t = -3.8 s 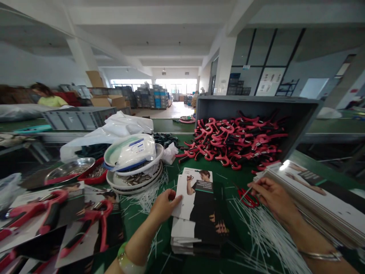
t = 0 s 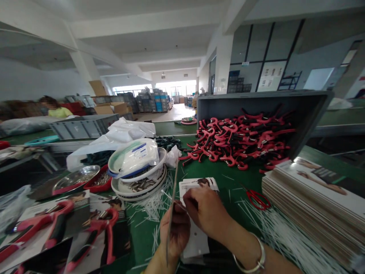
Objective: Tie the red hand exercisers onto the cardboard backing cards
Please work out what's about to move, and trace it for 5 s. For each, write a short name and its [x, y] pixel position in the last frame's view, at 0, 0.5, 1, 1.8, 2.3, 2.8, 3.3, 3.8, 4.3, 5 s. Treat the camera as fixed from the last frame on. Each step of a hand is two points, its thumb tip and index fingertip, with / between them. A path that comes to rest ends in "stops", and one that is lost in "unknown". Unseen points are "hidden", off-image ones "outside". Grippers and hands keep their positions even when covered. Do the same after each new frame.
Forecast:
printed cardboard backing card: [172, 209] [186, 207] [200, 205] [197, 205] [201, 203] [203, 203] [202, 200] [201, 197] [200, 196] [204, 199]
white zip tie: [180, 203] hidden hidden hidden hidden hidden [203, 179] [201, 178] [202, 179] [208, 183]
white zip tie: hidden hidden hidden hidden hidden [242, 209] [226, 220] [208, 201] [201, 210] [196, 204]

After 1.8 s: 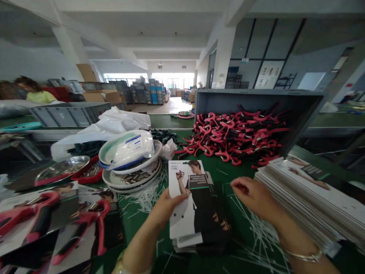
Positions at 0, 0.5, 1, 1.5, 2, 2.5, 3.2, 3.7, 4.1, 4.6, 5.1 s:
printed cardboard backing card: [193, 198] [196, 196] [199, 196] [198, 193] [197, 190] [197, 189] [201, 192] [207, 185] [214, 187] stops
white zip tie: hidden hidden hidden [200, 173] [198, 171] [199, 172] [205, 176] [212, 180] [215, 181] stops
white zip tie: hidden hidden [237, 202] [222, 213] [204, 194] [197, 202] [192, 197] [189, 193] [207, 197] [216, 206] [215, 207]
left hand: [191, 194]/[187, 186] [186, 203]/[175, 184] [191, 201]/[184, 192] [192, 206]/[184, 188] [191, 204]/[184, 188] [189, 198]/[185, 187] [196, 203]/[193, 203] [188, 195]/[190, 191] [210, 194]/[208, 197] [216, 193]/[214, 200] [217, 196]/[212, 203]
right hand: [233, 191]/[229, 191] [248, 221]/[245, 227] [230, 185]/[231, 191] [206, 193]/[209, 197] [209, 206]/[209, 213] [202, 202]/[202, 208] [196, 220]/[195, 207] [207, 202]/[207, 194] [220, 201]/[218, 193] [225, 207]/[222, 199] [226, 210]/[223, 202]

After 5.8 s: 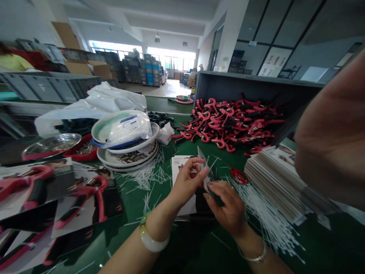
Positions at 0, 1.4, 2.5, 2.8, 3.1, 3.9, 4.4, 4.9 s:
printed cardboard backing card: [204, 171] [199, 176] [200, 179] [198, 178] stops
red hand exerciser: hidden hidden [201, 162] [198, 167] [200, 159] [196, 178] [199, 182] [199, 180]
white zip tie: [212, 164] hidden hidden hidden hidden hidden hidden [202, 170]
left hand: [209, 169]/[205, 165] [186, 186]/[176, 167] [184, 184]/[176, 169] [180, 182]/[176, 169] [181, 182]/[176, 169] [176, 165]/[176, 156] [205, 163]/[205, 164] [200, 169]/[203, 168]

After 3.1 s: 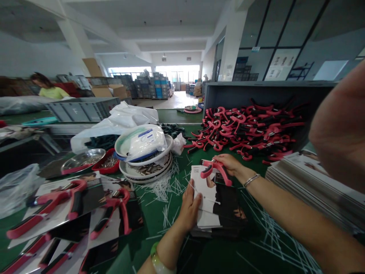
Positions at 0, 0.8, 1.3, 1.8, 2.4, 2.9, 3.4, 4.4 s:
red hand exerciser: [216, 169] [214, 189] [218, 194] [217, 192] [217, 191] [218, 191] [218, 191] [213, 193]
white zip tie: hidden hidden hidden [220, 181] [220, 181] [219, 181] [216, 179] [208, 173]
left hand: [199, 194]/[192, 180] [193, 176]/[192, 168] [222, 174]/[222, 174] [218, 179]/[220, 179] [216, 179]/[219, 179] [216, 180]/[220, 180] [216, 180]/[219, 181] [212, 178]/[217, 180]
right hand: [212, 155]/[211, 158] [219, 194]/[215, 191] [219, 188]/[216, 190] [219, 184]/[218, 186] [219, 185]/[220, 187] [218, 183]/[218, 187] [217, 183]/[218, 183] [211, 185]/[209, 182]

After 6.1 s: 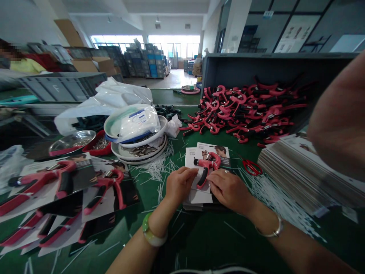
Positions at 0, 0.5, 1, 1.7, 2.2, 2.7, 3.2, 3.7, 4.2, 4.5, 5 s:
left hand: [194, 174]/[198, 171] [196, 173]/[200, 171] [195, 176]/[201, 174] [198, 175]/[202, 174] [199, 177]/[201, 173] [202, 176]/[203, 175] [204, 176]/[204, 175] [201, 180]/[200, 174] [198, 178]/[196, 176] [202, 179]/[199, 172] [202, 178]/[201, 173]
right hand: [212, 181]/[207, 180] [215, 182]/[213, 184] [210, 177]/[210, 178] [207, 176]/[205, 180] [204, 177]/[207, 182] [206, 176]/[205, 176] [209, 173]/[208, 176] [212, 173]/[206, 168] [211, 183]/[206, 187] [210, 184]/[205, 186] [222, 183]/[218, 186]

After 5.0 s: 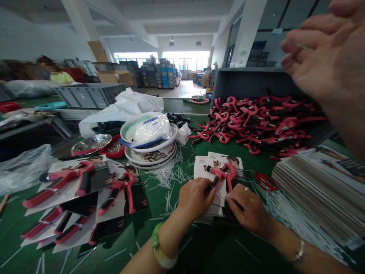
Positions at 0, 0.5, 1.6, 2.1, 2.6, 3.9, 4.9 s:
red-handled scissors: [265, 181] [261, 179] [253, 198] [248, 205] [257, 214] [265, 180] [256, 179]
printed cardboard backing card: [223, 180] [223, 180] [223, 180] [223, 180] [223, 180] [231, 187] hidden
red hand exerciser: [222, 177] [223, 177] [222, 180] [225, 183] [221, 182] [228, 184] hidden
white zip tie: [219, 192] hidden hidden hidden [209, 189] [212, 187] hidden
left hand: [213, 189]/[212, 183] [218, 180]/[216, 171] [220, 184]/[219, 184] [223, 185]/[218, 184] [193, 172]/[190, 162] [210, 189]/[208, 183] unknown
right hand: [235, 196]/[231, 200] [263, 185]/[262, 183] [238, 193]/[239, 196] [239, 195]/[240, 201] [247, 222]/[237, 212] [250, 185]/[241, 179] [233, 188]/[230, 179]

